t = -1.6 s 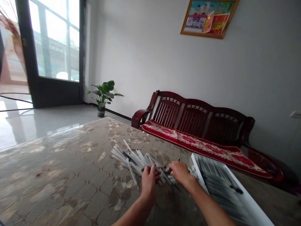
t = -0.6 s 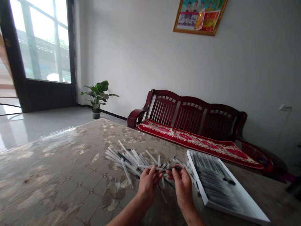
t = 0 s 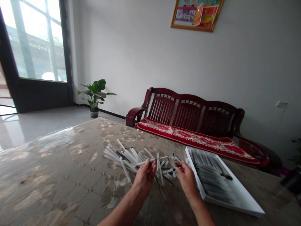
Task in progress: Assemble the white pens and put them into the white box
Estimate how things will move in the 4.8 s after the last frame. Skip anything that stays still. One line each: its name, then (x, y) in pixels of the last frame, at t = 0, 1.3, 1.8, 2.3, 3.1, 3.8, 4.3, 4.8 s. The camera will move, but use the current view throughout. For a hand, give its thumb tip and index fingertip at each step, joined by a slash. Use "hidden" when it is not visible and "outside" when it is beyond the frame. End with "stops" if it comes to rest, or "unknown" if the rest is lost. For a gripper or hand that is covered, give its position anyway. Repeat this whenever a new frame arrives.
white pen: (150, 161) (150, 165) (151, 165) (153, 166) (157, 167) (158, 169) (161, 169) (163, 180)
small pen tip: (177, 165) (168, 165) (167, 165) (167, 166) hidden hidden hidden hidden
left hand: (150, 161)/(151, 160) (156, 164)/(155, 164) (157, 165)/(156, 165) (158, 165)/(158, 166) (163, 166)/(160, 168) (164, 167)/(162, 171) (167, 171)/(163, 171) (167, 173)/(170, 186)
right hand: (175, 167)/(174, 162) (169, 164)/(168, 163) (169, 165)/(168, 165) (168, 166)/(166, 166) (169, 168)/(168, 176) (169, 168)/(167, 177) (171, 165)/(171, 180) (175, 166)/(179, 179)

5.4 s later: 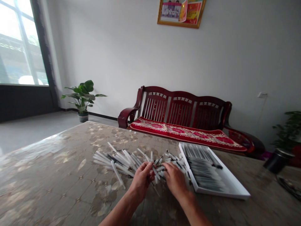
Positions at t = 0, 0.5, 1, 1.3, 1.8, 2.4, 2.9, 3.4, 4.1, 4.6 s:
white pen: (152, 168) (148, 165) (146, 164) (148, 165) (152, 164) (177, 157) (204, 164) hidden hidden hidden
left hand: (153, 162)/(152, 166) (150, 162)/(147, 165) (149, 162)/(146, 165) (151, 162)/(147, 165) (150, 162)/(147, 163) (156, 166)/(153, 165) (155, 166)/(152, 166) (154, 166)/(151, 166) (152, 165)/(149, 164) (144, 160)/(141, 159)
right hand: (166, 172)/(160, 166) (167, 170)/(163, 168) (163, 165)/(164, 166) (161, 166)/(163, 167) (162, 165)/(162, 163) (182, 160)/(178, 159) (210, 167)/(205, 163) (192, 164)/(191, 157) (194, 166)/(193, 158) (193, 164)/(192, 159)

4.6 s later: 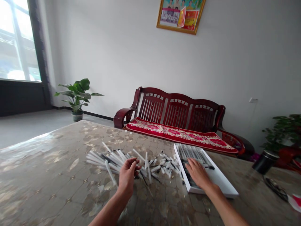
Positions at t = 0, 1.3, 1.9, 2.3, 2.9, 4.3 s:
white pen: hidden hidden hidden hidden (140, 165) (145, 169)
left hand: (138, 160)/(136, 160) (153, 172)/(151, 177) (140, 173)/(140, 175) (143, 165)/(143, 169) (137, 161)/(137, 162) (149, 166)/(147, 170)
right hand: (187, 165)/(186, 160) (156, 187)/(154, 177) (149, 196)/(151, 186) (156, 184)/(153, 181) (165, 179)/(160, 175) (153, 178)/(152, 172)

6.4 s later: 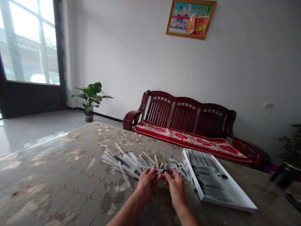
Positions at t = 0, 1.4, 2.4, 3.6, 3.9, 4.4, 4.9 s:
white pen: (152, 168) (157, 171) (157, 171) (163, 179) (157, 172) (155, 170) (159, 170)
left hand: (155, 167)/(154, 168) (160, 168)/(157, 171) (160, 168)/(157, 172) (163, 170)/(161, 173) (158, 166)/(156, 170) (157, 166)/(154, 168) (159, 169)/(156, 169)
right hand: (165, 171)/(165, 169) (168, 171)/(165, 179) unknown

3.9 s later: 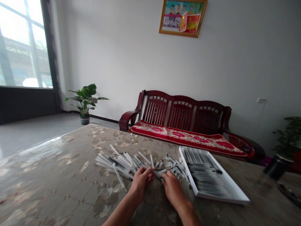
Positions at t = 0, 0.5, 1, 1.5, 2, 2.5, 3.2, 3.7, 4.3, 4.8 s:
white pen: (151, 171) (150, 170) (153, 169) (155, 169) (186, 161) (199, 163) hidden hidden hidden hidden
white pen: hidden hidden hidden hidden hidden hidden hidden (140, 162) (141, 165) (142, 169)
left hand: (153, 166)/(151, 170) (151, 165)/(148, 168) (153, 168)/(150, 168) (155, 168)/(152, 168) (158, 172)/(154, 170) (157, 172)/(154, 172) (143, 164)/(142, 164) (147, 170)/(149, 162) (145, 160)/(148, 165) (144, 164)/(145, 166)
right hand: (166, 182)/(159, 178) (164, 170)/(166, 170) (162, 171)/(162, 173) (163, 171)/(160, 168) (189, 165)/(186, 163) (205, 164)/(200, 162) (162, 165)/(160, 163) (155, 171)/(153, 167) (164, 177)/(158, 174) (164, 165)/(164, 167)

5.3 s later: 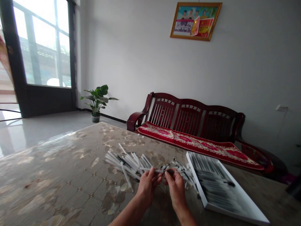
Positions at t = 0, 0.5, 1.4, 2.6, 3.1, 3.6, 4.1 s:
white pen: (150, 169) (145, 166) (149, 168) (151, 169) (155, 172) stops
left hand: (154, 166)/(154, 170) (147, 163)/(148, 164) (154, 166)/(153, 167) (156, 168)/(155, 169) (160, 169)/(157, 171) (161, 169)/(157, 171) (162, 171)/(159, 171)
right hand: (165, 170)/(166, 171) (167, 168)/(163, 165) (165, 169)/(165, 168) (165, 171)/(164, 171) (164, 172)/(163, 177) (165, 172)/(165, 182) (168, 167)/(167, 183)

